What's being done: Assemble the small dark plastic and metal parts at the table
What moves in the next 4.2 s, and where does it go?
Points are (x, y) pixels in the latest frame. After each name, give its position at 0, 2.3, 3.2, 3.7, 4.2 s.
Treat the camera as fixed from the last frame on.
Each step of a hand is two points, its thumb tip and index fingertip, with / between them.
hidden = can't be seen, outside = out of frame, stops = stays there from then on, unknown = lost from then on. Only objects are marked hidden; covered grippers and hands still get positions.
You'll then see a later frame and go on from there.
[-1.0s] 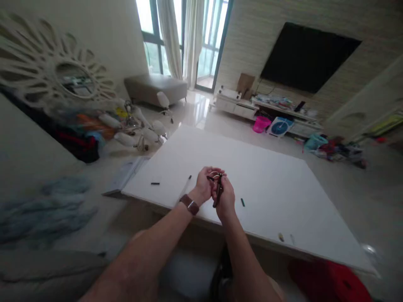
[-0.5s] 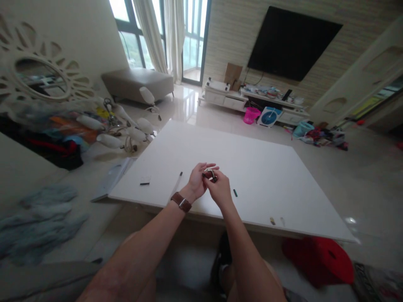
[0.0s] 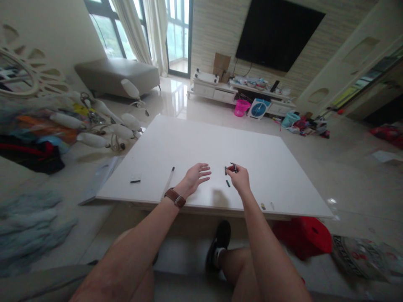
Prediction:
dark razor handle: (234, 168) hidden hidden (184, 185) (184, 185)
dark green razor cartridge: (225, 170) (233, 186) stops
left hand: (205, 165)/(209, 166) (209, 173)/(211, 175) (209, 173)/(211, 175) (206, 173)/(211, 174) (198, 167)/(204, 168)

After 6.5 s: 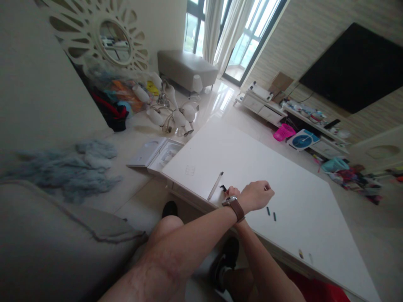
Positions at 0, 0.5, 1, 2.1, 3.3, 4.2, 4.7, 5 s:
dark razor handle: hidden (252, 199) (251, 188) (247, 184) (251, 186) (250, 179) stops
left hand: (271, 192)/(273, 196) (258, 171)/(260, 170) (261, 180)/(262, 186) (262, 177)/(264, 183) (269, 181)/(269, 191) (271, 185)/(265, 187) (268, 182)/(263, 182) (269, 185)/(267, 184)

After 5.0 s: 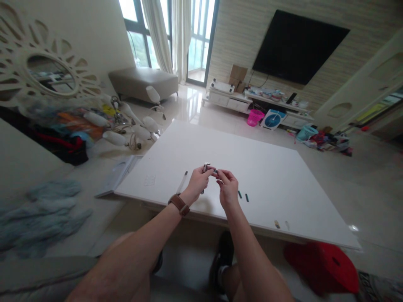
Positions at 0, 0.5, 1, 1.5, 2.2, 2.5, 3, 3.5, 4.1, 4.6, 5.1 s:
dark razor handle: (205, 172) (214, 173) (218, 174) (224, 177) (216, 175) stops
left hand: (214, 170)/(215, 170) (213, 177)/(219, 177) (217, 182)/(221, 172) (211, 164)/(213, 163) (212, 163)/(214, 163) (213, 164)/(215, 163) (212, 162)/(215, 162) (212, 162)/(214, 162) (215, 164)/(217, 163) stops
right hand: (219, 170)/(219, 172) (211, 172)/(211, 175) (224, 171)/(222, 174) (226, 166)/(223, 169) (216, 170)/(215, 172) (217, 170)/(215, 173) (216, 170)/(215, 173) (216, 170)/(215, 174) stops

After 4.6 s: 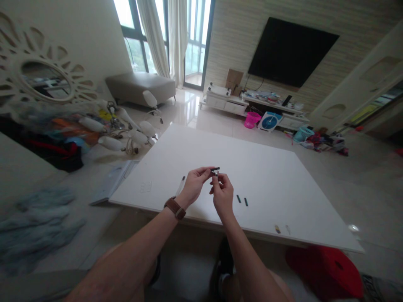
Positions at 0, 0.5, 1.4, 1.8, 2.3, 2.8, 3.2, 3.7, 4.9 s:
dark razor handle: (213, 181) (214, 182) (215, 183) (215, 183) (215, 183) (215, 182) (214, 182) (215, 190) (210, 192)
left hand: (212, 170)/(215, 168) (213, 170)/(216, 169) (213, 172)/(216, 170) (213, 172)/(217, 170) (213, 172)/(216, 170) (212, 170)/(216, 168) (209, 167)/(212, 168) (216, 174)/(220, 174) (213, 175)/(222, 177)
right hand: (214, 176)/(213, 179) (214, 176)/(215, 181) (214, 178)/(217, 184) (214, 178)/(217, 185) (213, 177)/(216, 184) (213, 176)/(216, 183) (213, 176)/(214, 181) (219, 174)/(213, 179) (214, 177)/(211, 187)

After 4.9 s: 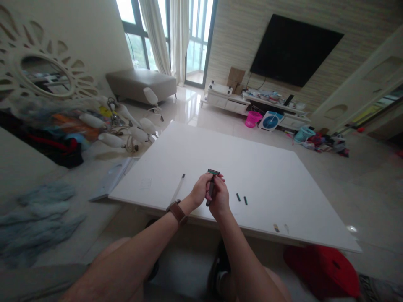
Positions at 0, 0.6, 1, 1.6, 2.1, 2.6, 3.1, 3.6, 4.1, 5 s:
dark razor handle: (210, 190) (212, 192) (209, 190) (209, 192) (210, 192) (216, 192) (215, 197) (210, 185) (206, 190) (206, 191)
dark green razor cartridge: (213, 172) (216, 175) (213, 173) (213, 175) (214, 175) (222, 175) (223, 177) (214, 166) (211, 170) (211, 171)
left hand: (213, 173)/(222, 175) (215, 176)/(221, 180) (213, 175)/(216, 180) (212, 175)/(214, 183) (213, 175)/(219, 181) (222, 176)/(225, 177) (224, 184)/(227, 182) (216, 171)/(217, 170) (212, 175)/(216, 172) (214, 175)/(216, 173)
right hand: (214, 175)/(211, 184) (217, 177)/(212, 187) (214, 176)/(208, 179) (214, 177)/(208, 177) (215, 178)/(210, 180) (224, 178)/(219, 187) (223, 181)/(218, 183) (212, 170)/(207, 173) (206, 176)/(201, 180) (204, 176)/(201, 180)

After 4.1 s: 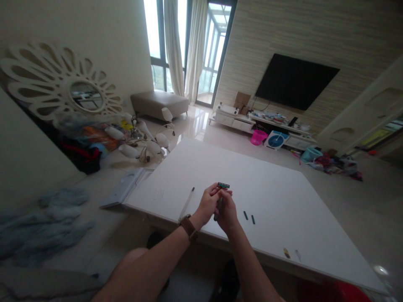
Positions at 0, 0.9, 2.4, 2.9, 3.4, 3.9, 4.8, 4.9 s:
dark razor handle: (219, 204) (219, 204) (227, 208) stops
dark green razor cartridge: (224, 185) (224, 186) (233, 191) stops
left hand: (225, 189)/(227, 188) (227, 190)/(228, 189) (236, 197)/(230, 192) (233, 194)/(228, 192) stops
right hand: (220, 190)/(215, 194) (218, 190)/(214, 194) (225, 194)/(223, 198) stops

